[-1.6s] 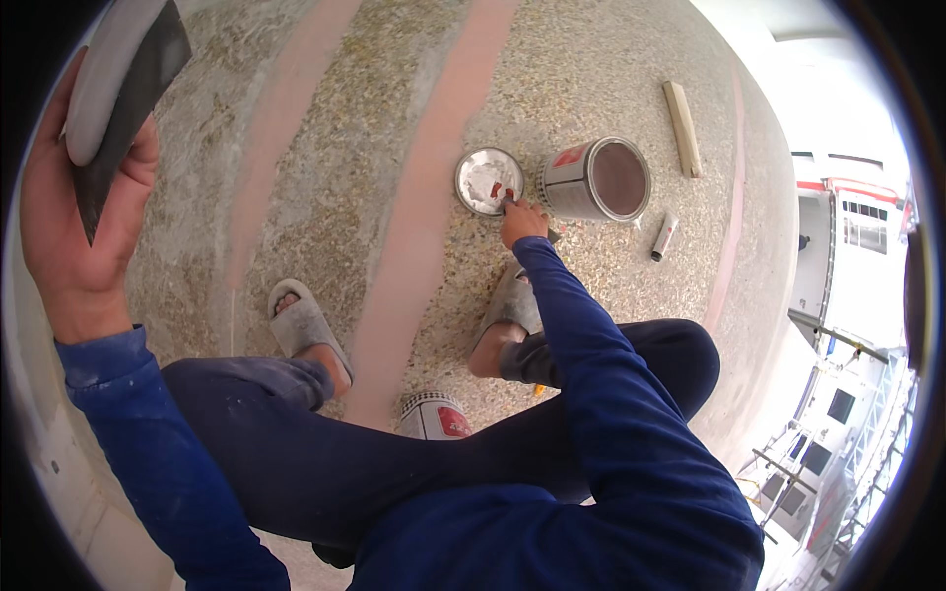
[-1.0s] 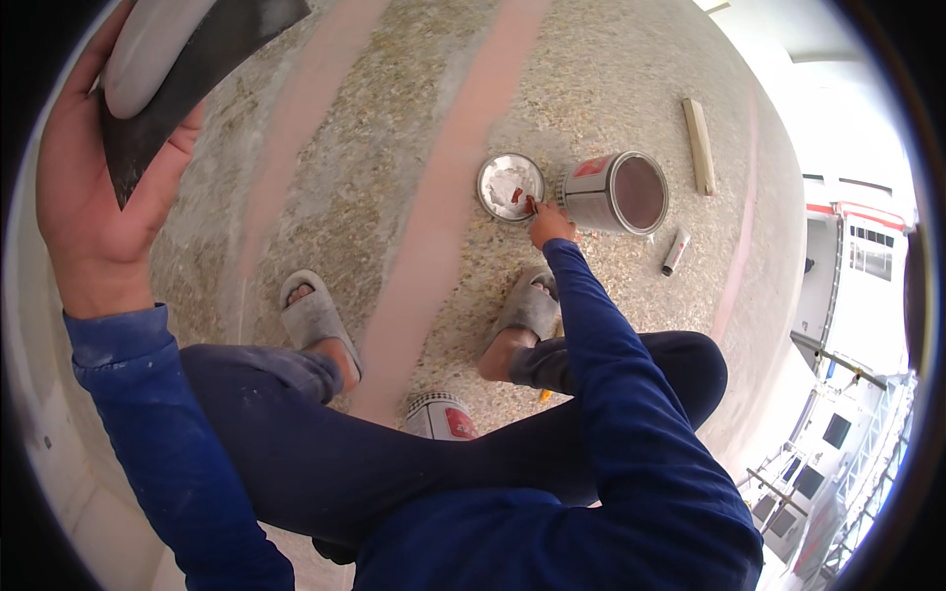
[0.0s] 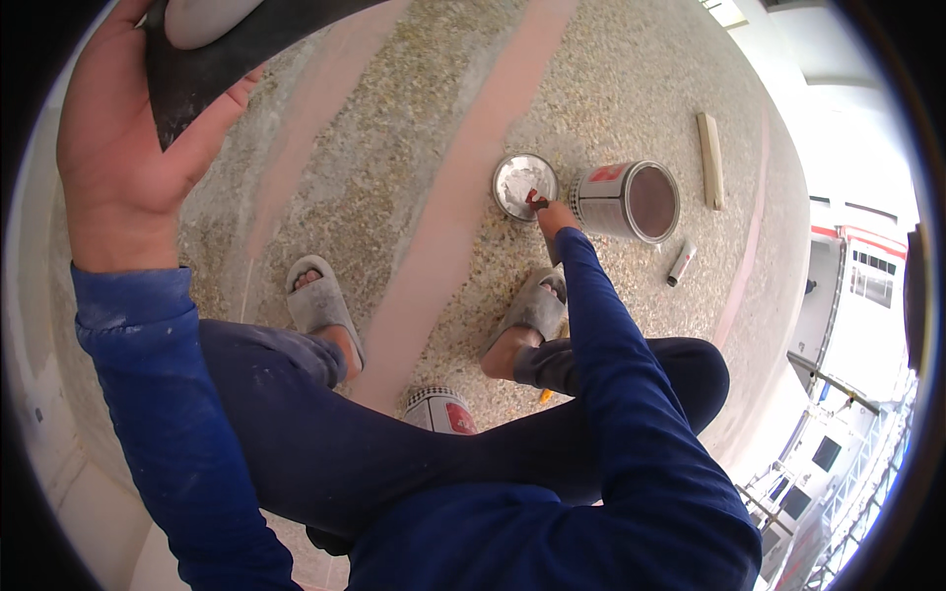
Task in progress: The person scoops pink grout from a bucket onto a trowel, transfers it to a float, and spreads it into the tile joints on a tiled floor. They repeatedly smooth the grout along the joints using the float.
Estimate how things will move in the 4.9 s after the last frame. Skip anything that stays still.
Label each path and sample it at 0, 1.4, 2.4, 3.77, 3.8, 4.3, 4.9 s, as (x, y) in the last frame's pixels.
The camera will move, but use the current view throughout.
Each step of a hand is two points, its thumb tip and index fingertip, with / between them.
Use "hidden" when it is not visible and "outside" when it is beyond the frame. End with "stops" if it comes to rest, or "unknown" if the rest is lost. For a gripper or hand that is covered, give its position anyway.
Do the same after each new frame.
dark metal scraper plate with putty: (222, 41) outside (588, 198) (549, 168) (551, 168) outside (400, 28)
dark metal scraper plate: (550, 242) (577, 217) (861, 284) (668, 283) (667, 274) (734, 214) (551, 147)
left hand: (144, 10)/outside outside (540, 52)/(607, 91) (444, 35)/(567, 64) (443, 33)/(567, 62) outside (212, 30)/outside
right hand: (539, 208)/(542, 210) (585, 205)/(582, 199) (807, 380)/(745, 359) (648, 332)/(694, 272) (648, 320)/(690, 256) (790, 246)/(736, 189) (629, 112)/(566, 78)

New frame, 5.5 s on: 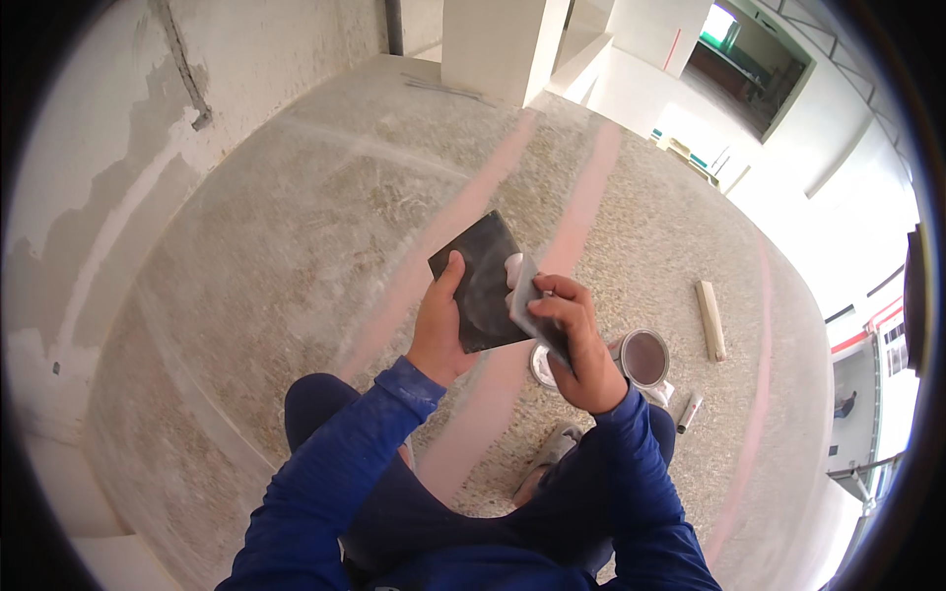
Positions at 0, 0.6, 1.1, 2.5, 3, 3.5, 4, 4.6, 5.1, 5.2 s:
dark metal scraper plate with putty: (483, 282) (476, 274) (468, 266) (516, 294) (518, 301) (512, 296) (516, 289) (491, 265) (505, 279) (503, 281)
dark metal scraper plate: (535, 310) (587, 260) (526, 355) (587, 266) (575, 276) (574, 288) (566, 285) (589, 306) (616, 294) (607, 303)
left hand: (454, 254)/(492, 253) (436, 244)/(467, 241) (433, 237)/(456, 238) (484, 248)/(516, 256) (490, 252)/(526, 260) (479, 242)/(516, 253) (472, 243)/(515, 249) (434, 230)/(484, 224) (454, 240)/(492, 236) (456, 242)/(490, 238)
right hand: (549, 346)/(528, 306) (607, 283)/(595, 254) (553, 315)/(544, 324) (612, 311)/(564, 304) (613, 304)/(555, 300) (612, 327)/(553, 323) (601, 327)/(562, 297) (607, 333)/(595, 296) (659, 310)/(640, 281) (643, 316)/(628, 285)

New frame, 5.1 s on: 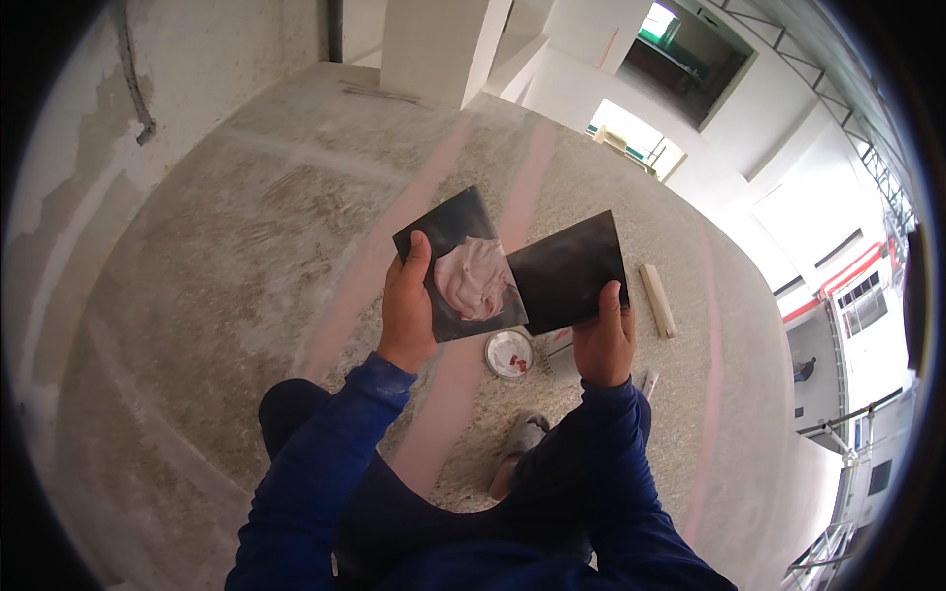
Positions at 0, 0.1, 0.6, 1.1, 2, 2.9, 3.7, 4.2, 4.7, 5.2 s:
dark metal scraper plate with putty: (463, 267) (461, 269) (479, 292) (479, 288) (492, 278) (466, 289) (471, 279) (462, 268) (481, 288) (489, 292)
dark metal scraper plate: (569, 273) (562, 282) (579, 317) (520, 385) (518, 326) (515, 307) (546, 298) (536, 342) (553, 274) (560, 269)
left hand: (413, 231)/(446, 228) (415, 234)/(444, 230) (440, 250)/(485, 256) (432, 247)/(475, 249) (480, 275)/(487, 262) (437, 260)/(468, 260) (442, 252)/(452, 248) (438, 240)/(453, 238) (449, 243)/(478, 254) (458, 247)/(490, 255)
right hand: (612, 284)/(591, 259) (598, 290)/(579, 265) (589, 282)/(565, 294) (531, 307)/(507, 313) (549, 296)/(531, 299) (528, 340)/(517, 305) (563, 304)/(551, 290) (562, 313)/(552, 307) (580, 309)/(523, 297) (586, 301)/(541, 295)

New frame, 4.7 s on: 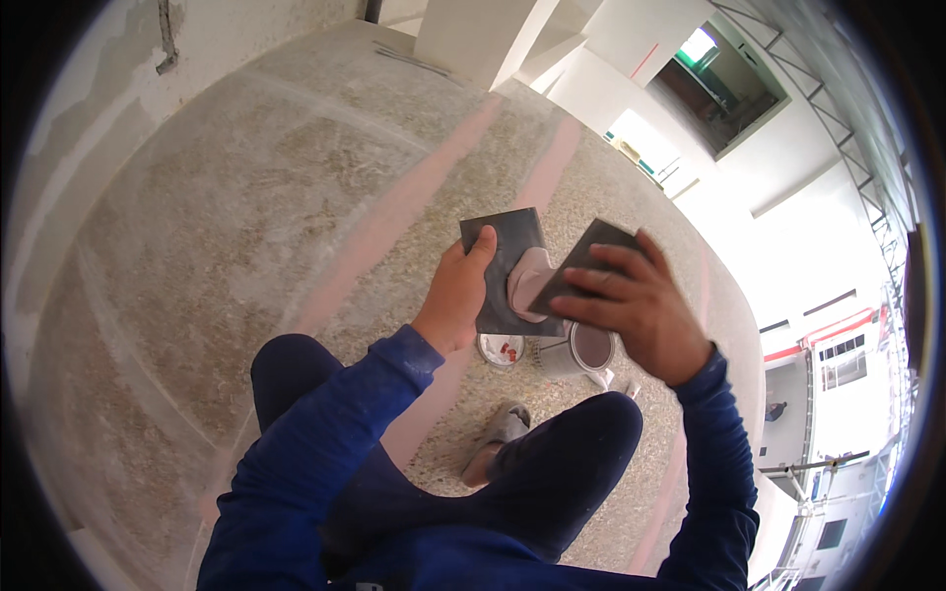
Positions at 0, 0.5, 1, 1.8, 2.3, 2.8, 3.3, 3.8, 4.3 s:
dark metal scraper plate: (588, 272) (596, 268) (590, 273) (586, 278) (572, 274) (598, 257) (624, 240) (588, 275) (576, 305)
left hand: (486, 221)/(509, 237) (494, 226)/(522, 240) (502, 229)/(527, 243) (498, 228)/(526, 241) (504, 232)/(529, 247) (499, 230)/(525, 246) (495, 231)/(524, 246) (493, 227)/(531, 240) (479, 222)/(526, 230)
right hand: (606, 311)/(557, 289) (615, 304)/(574, 290) (613, 308)/(570, 298) (612, 316)/(569, 310) (609, 313)/(572, 297) (612, 316)/(568, 307) (624, 298)/(588, 278) (608, 316)/(574, 292) (571, 325)/(567, 286)

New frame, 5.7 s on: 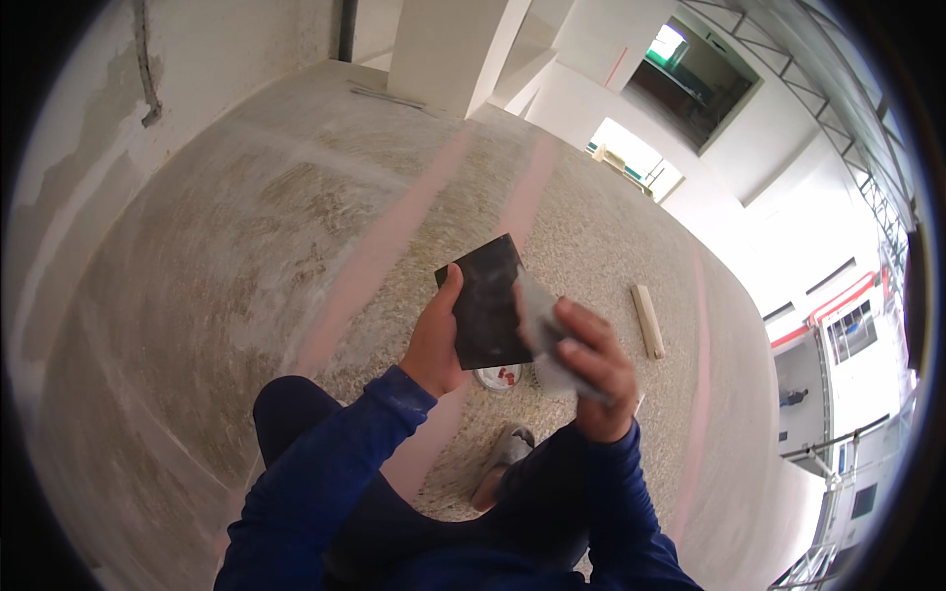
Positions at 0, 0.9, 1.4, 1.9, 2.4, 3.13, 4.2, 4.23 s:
dark metal scraper plate with putty: (486, 304) (480, 293) (471, 287) (479, 298) (492, 311) (494, 313) stops
dark metal scraper plate: (553, 337) (585, 306) (522, 368) (546, 358) (572, 273) (577, 286) (567, 275) (557, 280)
left hand: (453, 265)/(499, 271) (449, 258)/(471, 254) (447, 257)/(460, 255) (459, 260)/(479, 262) (467, 262)/(492, 273) stops
right hand: (569, 362)/(559, 334) (604, 329)/(595, 298) (551, 346)/(536, 342) (561, 339)/(552, 331) (582, 322)/(540, 311) (581, 329)/(541, 316) (575, 336)/(529, 325) (574, 338)/(529, 329)

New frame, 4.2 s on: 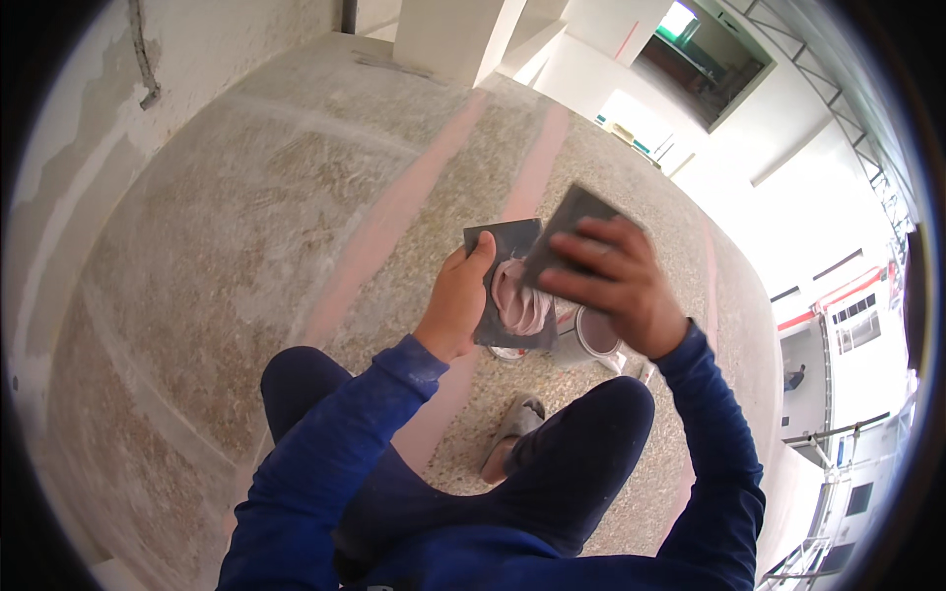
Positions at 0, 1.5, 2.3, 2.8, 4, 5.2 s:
dark metal scraper plate with putty: (508, 284) (506, 269) (547, 319) (491, 240) (500, 273) (475, 233)
dark metal scraper plate: (578, 244) (561, 296) (587, 342) (591, 329) (555, 311) (553, 334)
left hand: (485, 231)/(514, 241) (458, 225)/(507, 227) (517, 262)/(560, 280) (446, 199)/(488, 195) (478, 237)/(516, 242) (440, 197)/(462, 198)
right hand: (594, 305)/(549, 294) (556, 325)/(555, 280) (591, 299)/(560, 293) (619, 305)/(601, 301) (555, 346)/(558, 310) (585, 311)/(572, 319)

